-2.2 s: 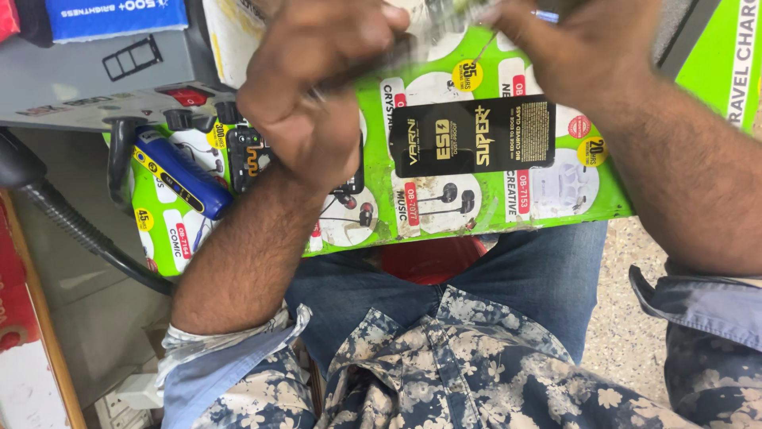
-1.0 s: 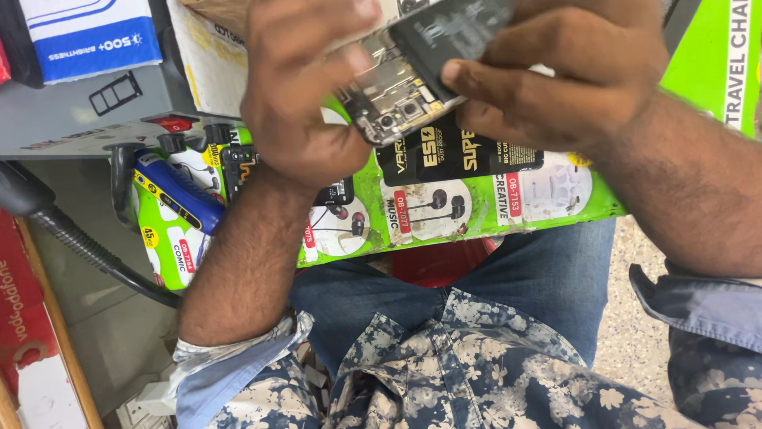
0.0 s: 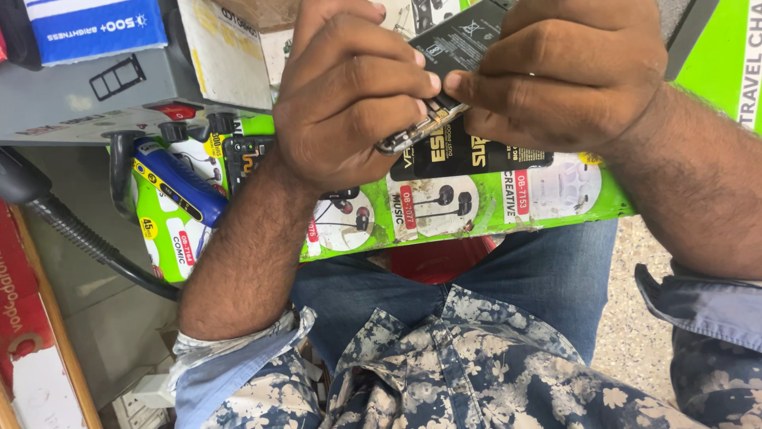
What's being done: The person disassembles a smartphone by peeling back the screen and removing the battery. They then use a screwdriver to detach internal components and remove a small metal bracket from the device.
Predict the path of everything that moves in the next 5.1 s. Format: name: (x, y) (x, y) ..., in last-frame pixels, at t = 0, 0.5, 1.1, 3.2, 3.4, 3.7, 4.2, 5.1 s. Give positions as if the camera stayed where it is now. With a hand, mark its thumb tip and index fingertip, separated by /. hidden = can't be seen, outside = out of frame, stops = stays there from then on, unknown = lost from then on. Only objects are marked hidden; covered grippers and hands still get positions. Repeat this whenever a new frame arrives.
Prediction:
smartphone with back cover removed: (458, 62) (456, 69) (447, 108) hidden outside (481, 97) (469, 98) (468, 97)
left hand: (427, 96)/(416, 108) (429, 93)/(422, 104) (427, 114)/(408, 99) (438, 114)/(430, 92) unknown
right hand: (451, 110)/(458, 91) (442, 105)/(459, 93) (457, 111)/(452, 90) (547, 54)/(541, 48) (561, 32)/(551, 26) (485, 113)/(503, 89) (490, 105)/(503, 88) (495, 102)/(500, 91)

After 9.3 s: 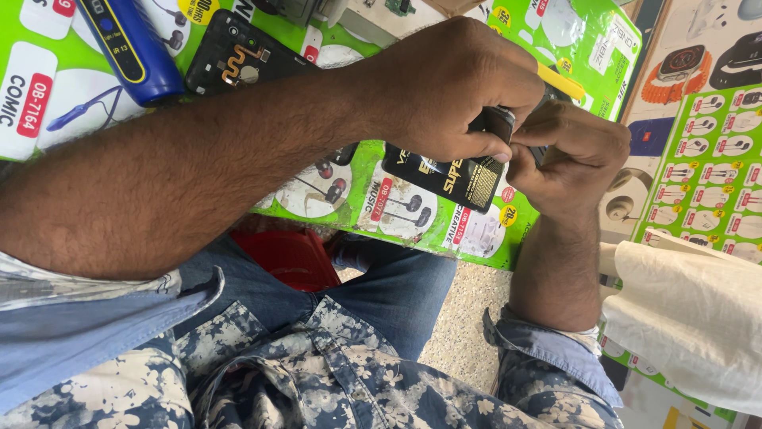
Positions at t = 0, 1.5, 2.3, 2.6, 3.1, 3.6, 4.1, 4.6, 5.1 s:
smartphone with back cover removed: (508, 126) (574, 40) (591, 47) (587, 47) (585, 21) (546, 57) (547, 64) (576, 65) (575, 66)
left hand: (501, 157)/(497, 118) (523, 67)/outside (524, 51)/outside (522, 49)/outside (533, 108)/(569, 4) (521, 114)/(549, 82) (511, 119)/(534, 93) (516, 103)/(539, 80) (515, 103)/(538, 80)
right hand: (508, 138)/(515, 138) (573, 77)/(565, 26) (645, 95)/(581, 29) (632, 96)/(576, 29) (574, 172)/(607, 59) (563, 98)/(597, 67) (559, 93)/(587, 72) (613, 108)/(625, 93) (609, 110)/(615, 100)

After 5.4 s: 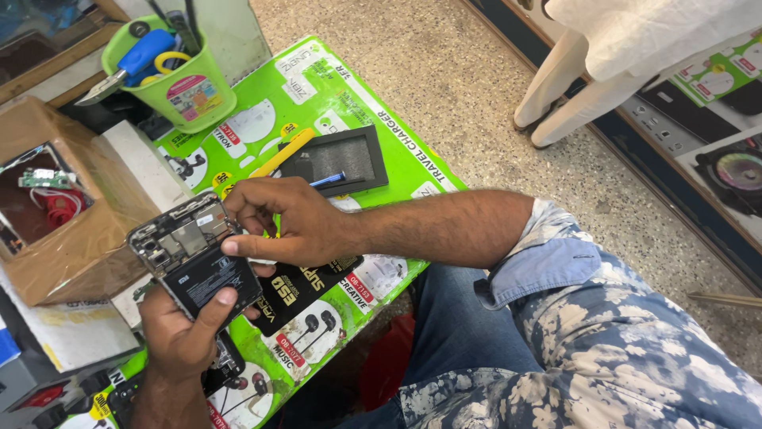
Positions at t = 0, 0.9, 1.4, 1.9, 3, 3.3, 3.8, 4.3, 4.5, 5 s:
smartphone with back cover removed: (198, 265) (217, 267) (221, 271) (222, 271) (224, 270) (236, 273) stops
left hand: (230, 290)/(234, 254) (240, 308)/(234, 257) (244, 310)/(237, 258) (245, 310)/(237, 259) (248, 309)/(237, 261) (259, 308)/(245, 261) (265, 310)/(243, 263) stops
right hand: (234, 251)/(234, 225) (243, 253)/(252, 236) (242, 256)/(251, 239) (248, 255)/(252, 240) (247, 257)/(252, 238) (248, 262)/(226, 223) (251, 264)/(241, 236) stops

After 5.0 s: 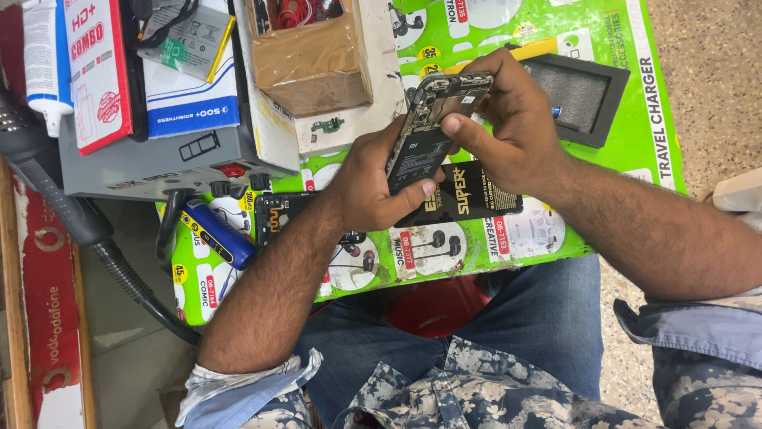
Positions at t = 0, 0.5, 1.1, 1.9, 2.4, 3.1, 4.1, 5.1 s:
smartphone with back cover removed: (431, 133) (430, 131) (425, 125) (426, 123) (420, 113) (437, 126) (439, 159) (459, 178)
left hand: (429, 184)/(437, 126) (426, 182)/(437, 124) (423, 178)/(436, 116) (422, 175)/(437, 118) (426, 162)/(432, 105) (406, 143)/(423, 120) (401, 140)/(393, 108) (407, 144)/(393, 109)
right hand: (450, 122)/(458, 90) (447, 128)/(454, 83) (449, 123)/(444, 56) (448, 124)/(449, 49) (442, 104)/(450, 23) (443, 93)/(444, 57) (435, 117)/(438, 80) (448, 128)/(436, 88)

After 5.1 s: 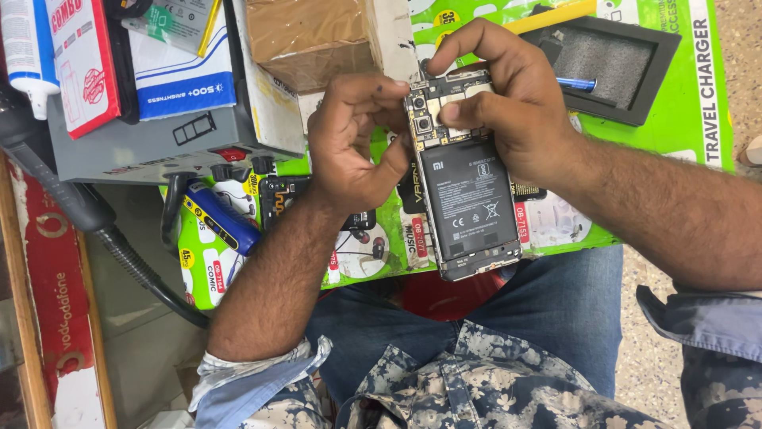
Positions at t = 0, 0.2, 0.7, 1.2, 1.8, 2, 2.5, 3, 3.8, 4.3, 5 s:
smartphone with back cover removed: (464, 170) (463, 172) (466, 175) (451, 172) (440, 175) stops
left hand: (407, 134)/(390, 95) (410, 137)/(393, 94) (410, 140)/(396, 96) (383, 131)/(383, 96) (382, 126)/(384, 106) (384, 127)/(384, 106) (388, 129)/(384, 109) (389, 128)/(383, 113) (382, 133)/(383, 120) stops
right hand: (452, 114)/(439, 68) (450, 117)/(435, 73) (451, 119)/(434, 74) (440, 132)/(440, 91) (434, 141)/(434, 98) (434, 141)/(434, 97) (433, 143)/(434, 97) (435, 142)/(436, 90) stops

